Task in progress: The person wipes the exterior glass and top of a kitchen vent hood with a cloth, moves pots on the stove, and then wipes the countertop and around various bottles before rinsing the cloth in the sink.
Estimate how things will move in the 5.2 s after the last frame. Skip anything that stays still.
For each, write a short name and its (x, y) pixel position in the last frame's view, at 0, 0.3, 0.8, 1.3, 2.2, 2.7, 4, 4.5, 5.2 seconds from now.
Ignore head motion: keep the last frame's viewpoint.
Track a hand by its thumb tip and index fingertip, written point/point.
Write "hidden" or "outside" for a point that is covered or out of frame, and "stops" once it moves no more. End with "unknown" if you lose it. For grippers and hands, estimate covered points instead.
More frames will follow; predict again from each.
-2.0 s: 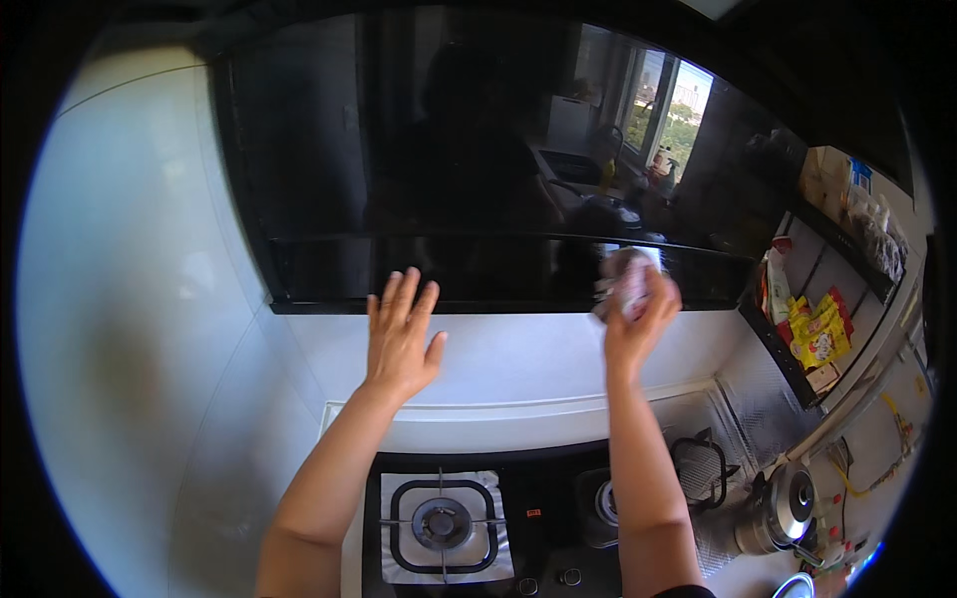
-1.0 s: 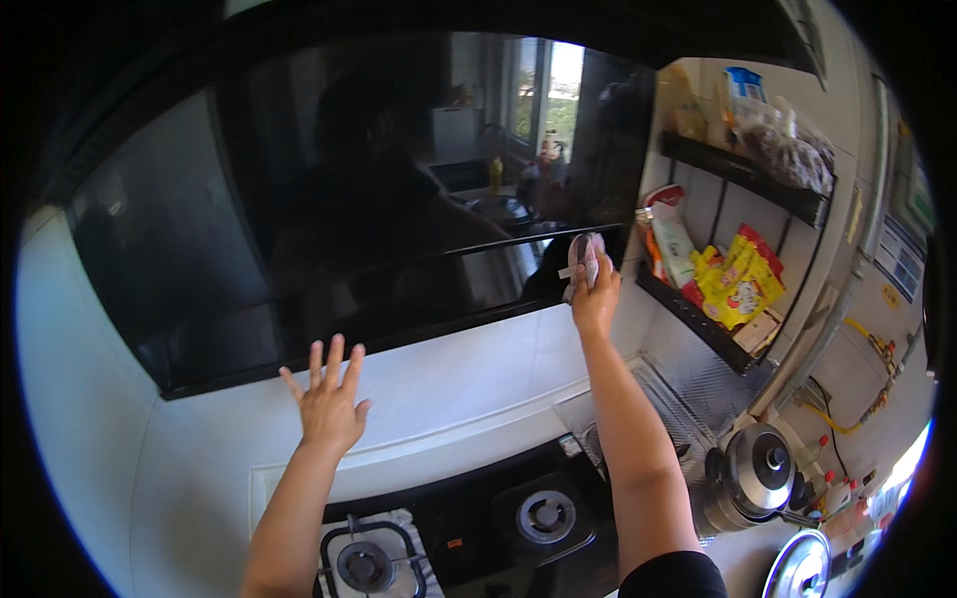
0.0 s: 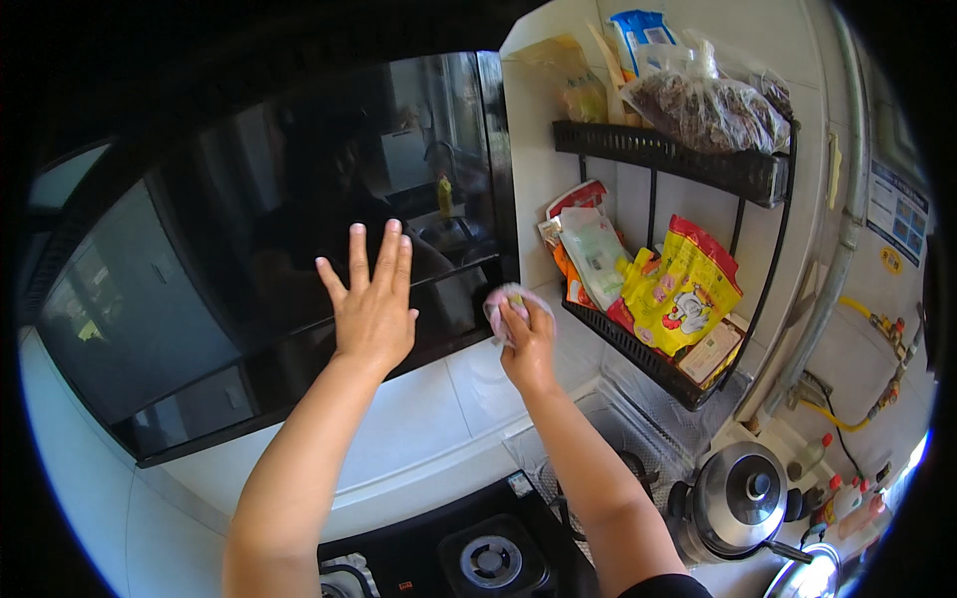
pink and white cloth: (516, 312) (459, 94) (425, 300) (319, 326) (337, 180) (193, 324) (76, 336) (58, 326) (167, 206)
left hand: (409, 310)/(404, 240) (357, 229)/(355, 150) (290, 336)/(285, 280) (239, 399)/(220, 348) (186, 427)/(162, 385) (181, 436)/(162, 397) (162, 438)/(135, 403) (166, 433)/(143, 402) (166, 441)/(142, 406)
right hand: (512, 335)/(502, 303) (447, 120)/(470, 72) (437, 320)/(410, 305) (332, 346)/(300, 339) (341, 185)/(336, 156) (216, 336)/(187, 328) (93, 355)/(83, 337) (70, 346)/(58, 325) (161, 231)/(167, 194)

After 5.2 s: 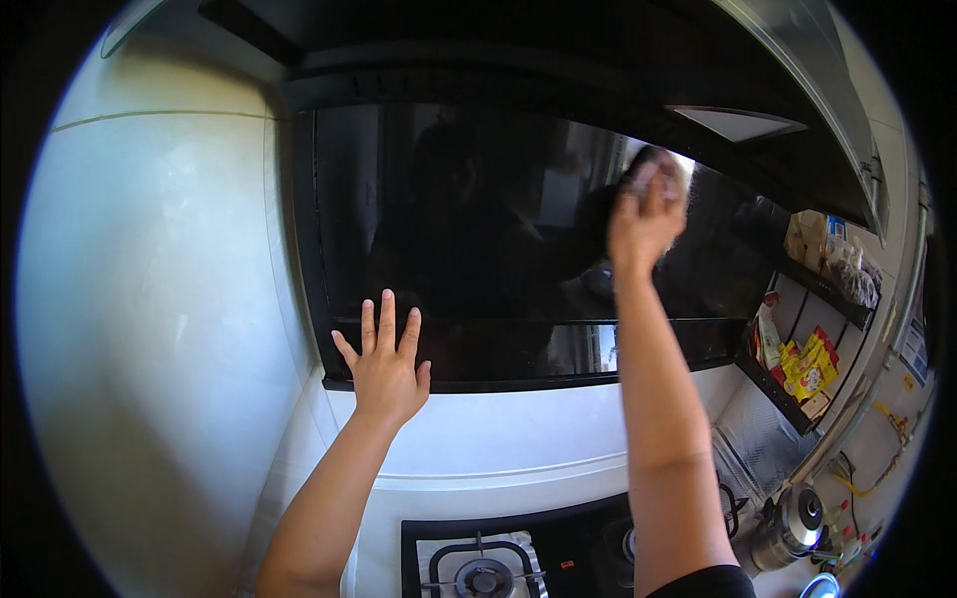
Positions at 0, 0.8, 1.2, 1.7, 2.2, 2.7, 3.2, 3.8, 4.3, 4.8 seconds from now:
pink and white cloth: (658, 176) (422, 316) (337, 138) (309, 173) (337, 355) (352, 364) (482, 331) (573, 349) (698, 159) (716, 171)
left hand: (419, 365)/(414, 313) (397, 379)/(388, 363) (385, 374)/(376, 366) (379, 374)/(369, 369) (370, 407)/(363, 407) (367, 422)/(359, 405) (409, 389)/(403, 343) (476, 375)/(477, 316) (467, 310)/(477, 231) (427, 272)/(433, 195)
right hand: (631, 184)/(652, 164) (430, 350)/(416, 341) (356, 155)/(335, 131) (331, 194)/(307, 181) (349, 358)/(341, 353) (354, 394)/(340, 380) (481, 364)/(473, 352) (583, 368)/(570, 361) (652, 143)/(691, 149) (711, 145)/(717, 158)

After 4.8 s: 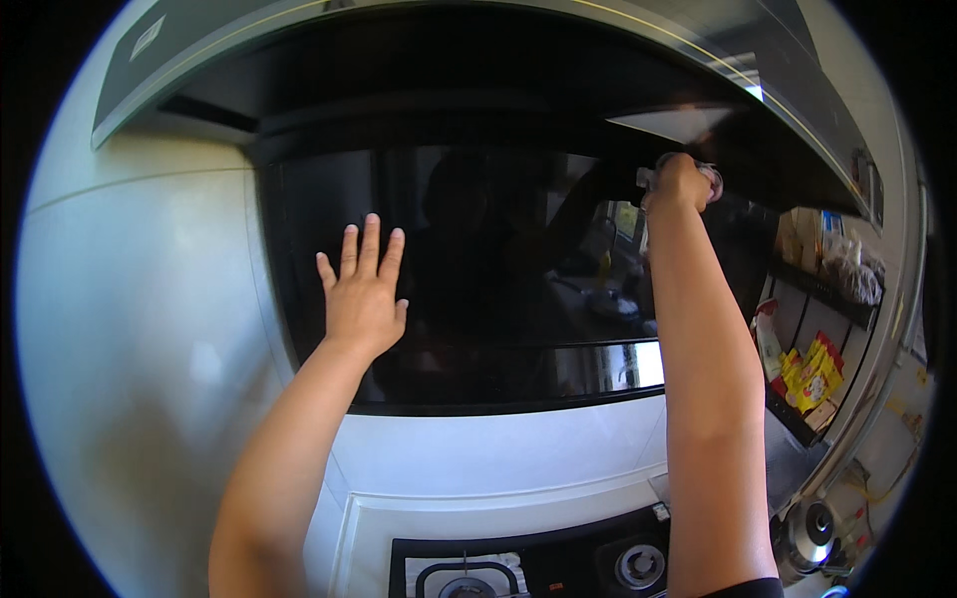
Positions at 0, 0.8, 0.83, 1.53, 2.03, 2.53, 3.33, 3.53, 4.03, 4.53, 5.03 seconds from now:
pink and white cloth: (688, 179) (412, 150) (445, 150) (775, 224) (776, 223) (811, 199) (818, 201) (747, 161) (761, 179) (610, 93) (333, 119)
left hand: (395, 302)/(394, 231) (394, 339)/(396, 274) (403, 334)/(408, 267) (627, 247)/(641, 183) (650, 243)/(663, 186) (696, 260)/(701, 198) (664, 271)/(679, 188) (671, 273)/(685, 186) (609, 230)/(615, 117) (405, 286)/(368, 157) (309, 271)/(262, 183)
right hand: (678, 153)/(689, 166) (437, 176)/(428, 162) (470, 176)/(460, 162) (754, 223)/(768, 210) (754, 231)/(772, 221) (811, 189)/(809, 177) (831, 197)/(830, 185) (781, 156)/(779, 144) (781, 172)/(777, 159) (622, 87)/(637, 63) (432, 66)/(428, 50)

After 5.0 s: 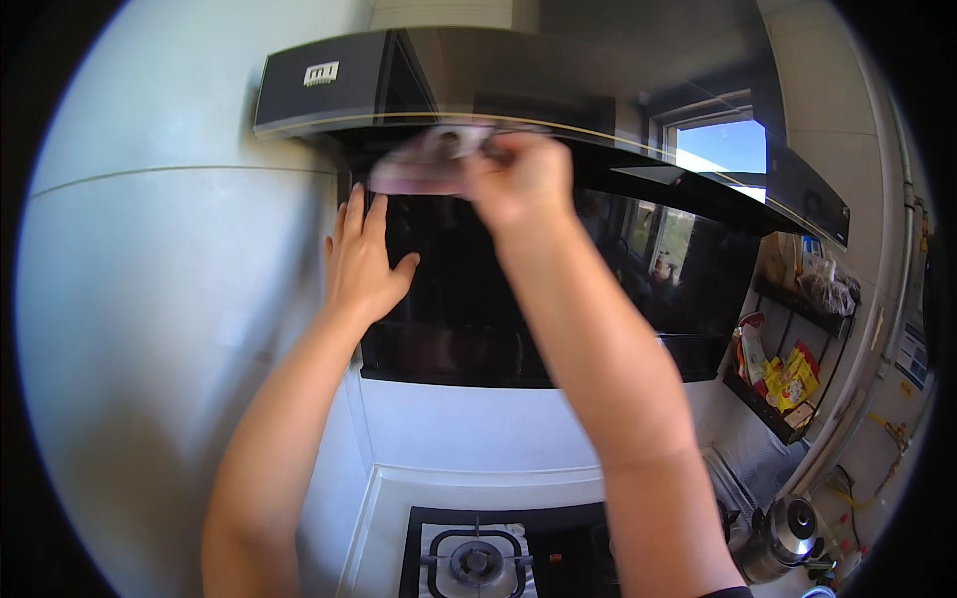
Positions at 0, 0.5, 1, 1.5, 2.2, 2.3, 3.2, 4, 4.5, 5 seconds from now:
pink and white cloth: (437, 158) (395, 141) (511, 166) (675, 178) (332, 149) (337, 165) (335, 149) (538, 158) (345, 201) (346, 144)
left hand: (405, 258)/(375, 192) (358, 175)/(332, 133) (343, 226)/(321, 185) (358, 231)/(336, 188) (294, 224)/(279, 184) (303, 231)/(288, 196) (316, 147)/(338, 150) (442, 149)/(446, 153) (335, 223)/(355, 220) (364, 133)/(343, 123)
right hand: (505, 134)/(501, 120) (426, 113)/(428, 94) (546, 137)/(548, 121) (627, 147)/(641, 127) (316, 135)/(323, 117) (343, 142)/(351, 128) (350, 145)/(354, 130) (527, 135)/(542, 132) (344, 227)/(362, 202) (365, 171)/(358, 148)

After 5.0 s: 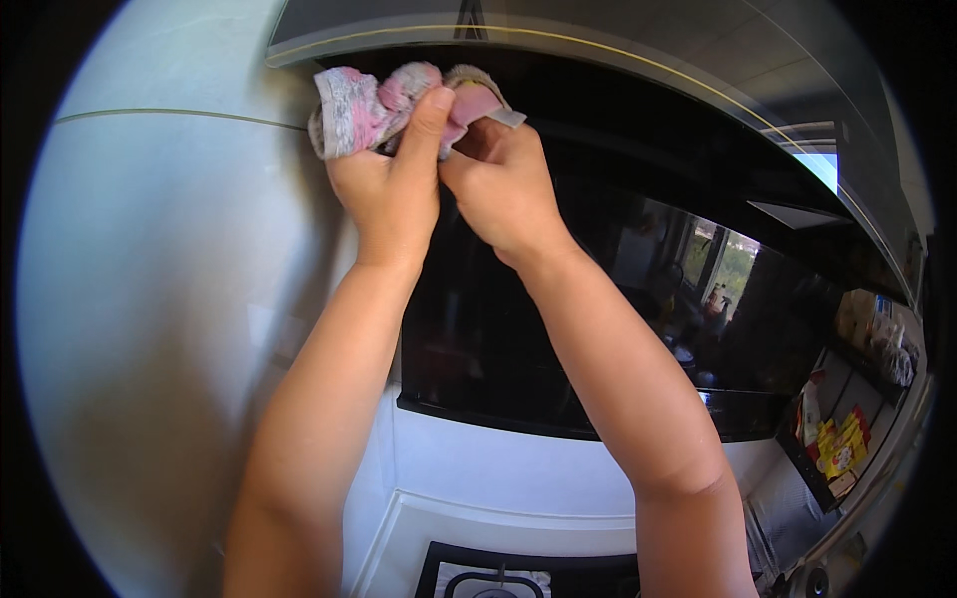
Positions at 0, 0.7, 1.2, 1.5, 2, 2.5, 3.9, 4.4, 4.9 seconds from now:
pink and white cloth: (407, 108) (402, 129) (415, 156) (404, 141) (415, 139) (427, 152) (438, 179) (427, 226) (437, 200)
left hand: (439, 93)/(405, 78) (390, 103)/(403, 112) (422, 139)/(406, 146) (418, 128)/(400, 131) (409, 125)/(381, 136) (420, 141)/(381, 140) (436, 150)/(388, 136) (415, 183)/(387, 171) (408, 159)/(387, 178)
right hand: (432, 151)/(424, 119) (433, 135)/(422, 127) (453, 142)/(449, 159) (437, 138)/(430, 148) (432, 163)/(431, 155) (439, 172)/(445, 174) (426, 350)/(432, 301) (475, 451)/(466, 413) (508, 438)/(504, 416)

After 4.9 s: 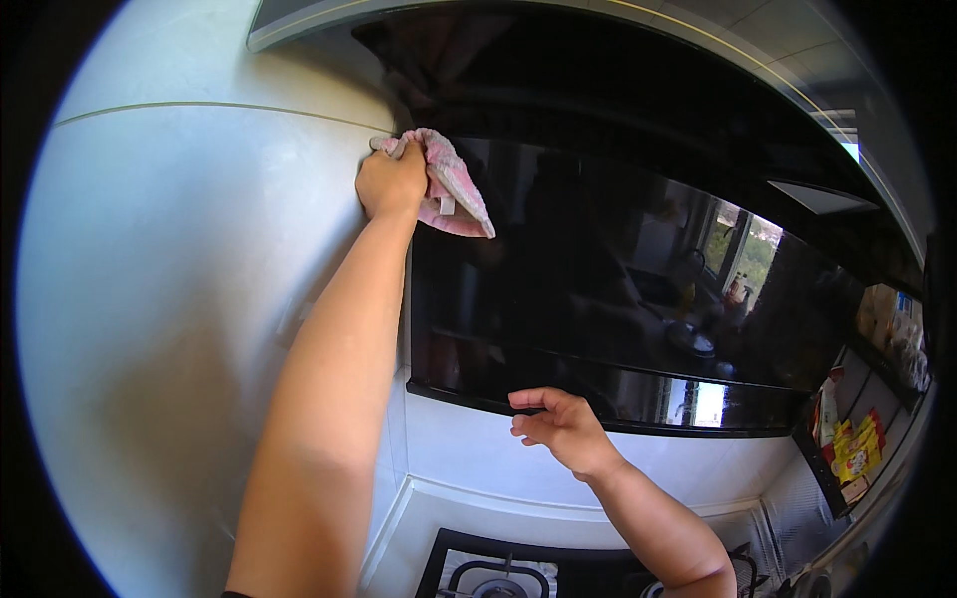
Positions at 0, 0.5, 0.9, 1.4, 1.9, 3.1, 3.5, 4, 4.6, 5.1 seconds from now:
pink and white cloth: (444, 182) (432, 250) (426, 181) (468, 231) (483, 230) (569, 269) (587, 373) (636, 316) (704, 430) (780, 289)
left hand: (413, 141)/(393, 161) (434, 205)/(412, 193) (417, 138)/(395, 146) (460, 236)/(459, 210) (482, 239)/(478, 200) (564, 284)/(593, 262) (594, 380)/(619, 377) (624, 316)/(658, 306) (707, 386)/(711, 401) (712, 380)/(709, 346)
right hand: (512, 424)/(509, 402) (512, 468)/(500, 451) (505, 481)/(491, 465) (523, 428)/(520, 404) (565, 389)/(567, 368) (609, 507)/(606, 499) (602, 539)/(596, 534) (635, 546)/(627, 541) (687, 448)/(711, 413) (759, 304)/(772, 279)

